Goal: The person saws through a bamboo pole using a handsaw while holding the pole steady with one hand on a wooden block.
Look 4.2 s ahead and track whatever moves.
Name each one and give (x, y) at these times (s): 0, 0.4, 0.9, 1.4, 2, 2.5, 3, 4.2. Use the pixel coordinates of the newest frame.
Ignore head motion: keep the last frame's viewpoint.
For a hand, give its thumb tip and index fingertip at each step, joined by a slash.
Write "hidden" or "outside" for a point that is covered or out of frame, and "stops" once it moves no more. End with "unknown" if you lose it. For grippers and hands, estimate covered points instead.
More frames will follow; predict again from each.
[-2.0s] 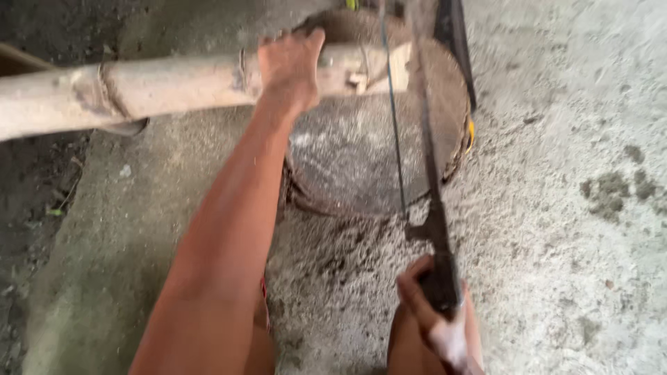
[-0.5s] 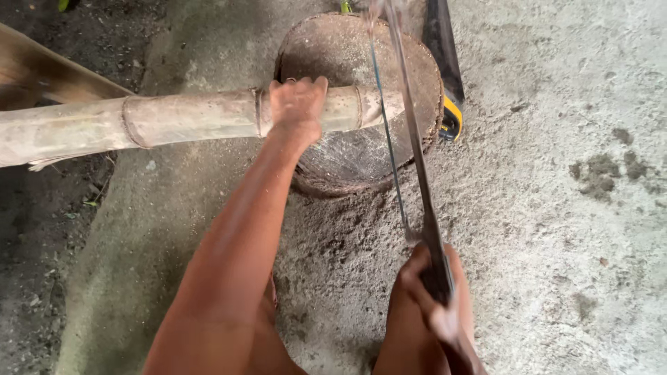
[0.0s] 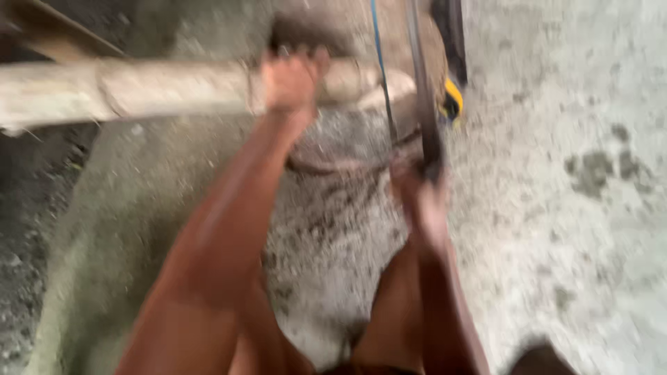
pale bamboo pole: (188, 86) (191, 92) (180, 86) (196, 99) (191, 87) (194, 84) (189, 85) (202, 83)
hacksaw with blue blade: (415, 63) (407, 42) (414, 37) (413, 44) (412, 104) (410, 110) (403, 118) (438, 55)
left hand: (321, 100)/(313, 64) (327, 102)/(312, 68) (324, 85)/(312, 63) (326, 104)/(310, 71) (305, 98)/(310, 48) (300, 106)/(312, 49) (300, 113)/(313, 47) (307, 98)/(325, 44)
right hand: (398, 174)/(403, 171) (390, 141)/(399, 146) (388, 142)/(398, 156) (385, 147)/(393, 153) (398, 218)/(405, 218) (393, 232)/(400, 229) (392, 233)/(394, 236) (451, 135)/(456, 143)

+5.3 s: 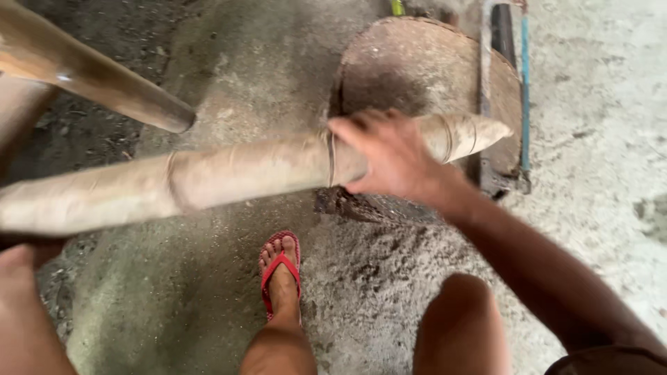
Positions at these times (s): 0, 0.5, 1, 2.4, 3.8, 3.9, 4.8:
pale bamboo pole: (245, 172) (247, 168) (241, 171) (247, 139) (248, 143) (249, 138) (242, 136)
hacksaw with blue blade: (492, 104) (492, 104) (492, 104) (529, 206) (473, 191) (471, 166) (483, 151)
left hand: outside/(29, 213) (8, 181)/(27, 182) (92, 182)/(50, 154) (343, 161)/(351, 118) (349, 167)/(361, 128) (352, 167)/(360, 129) (331, 164)/(354, 122)
right hand: (348, 191)/(327, 133) (328, 187)/(330, 136) (320, 204)/(310, 143) (502, 298)/(488, 305) (456, 264)/(442, 271) (452, 251)/(440, 259) (444, 239)/(443, 254)

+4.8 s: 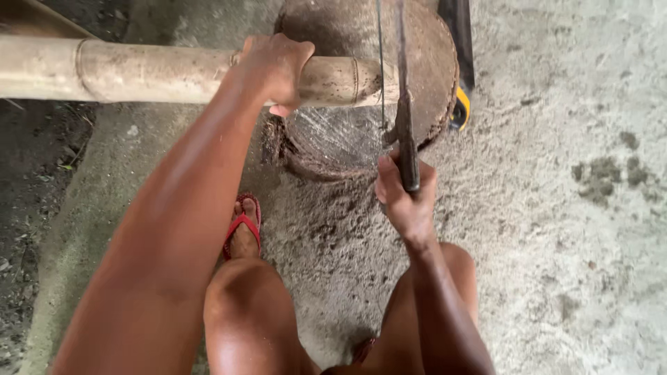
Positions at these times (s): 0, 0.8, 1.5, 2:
pale bamboo pole: (175, 75) (163, 67) stops
hacksaw with blue blade: (400, 73) (405, 131) (409, 96) (409, 124)
left hand: (273, 108)/(297, 67) (264, 103)/(287, 64) (263, 106)/(292, 54) (263, 103)/(290, 57)
right hand: (387, 184)/(387, 199) (392, 194)/(385, 202) (398, 192)/(390, 199) (394, 212)/(390, 226)

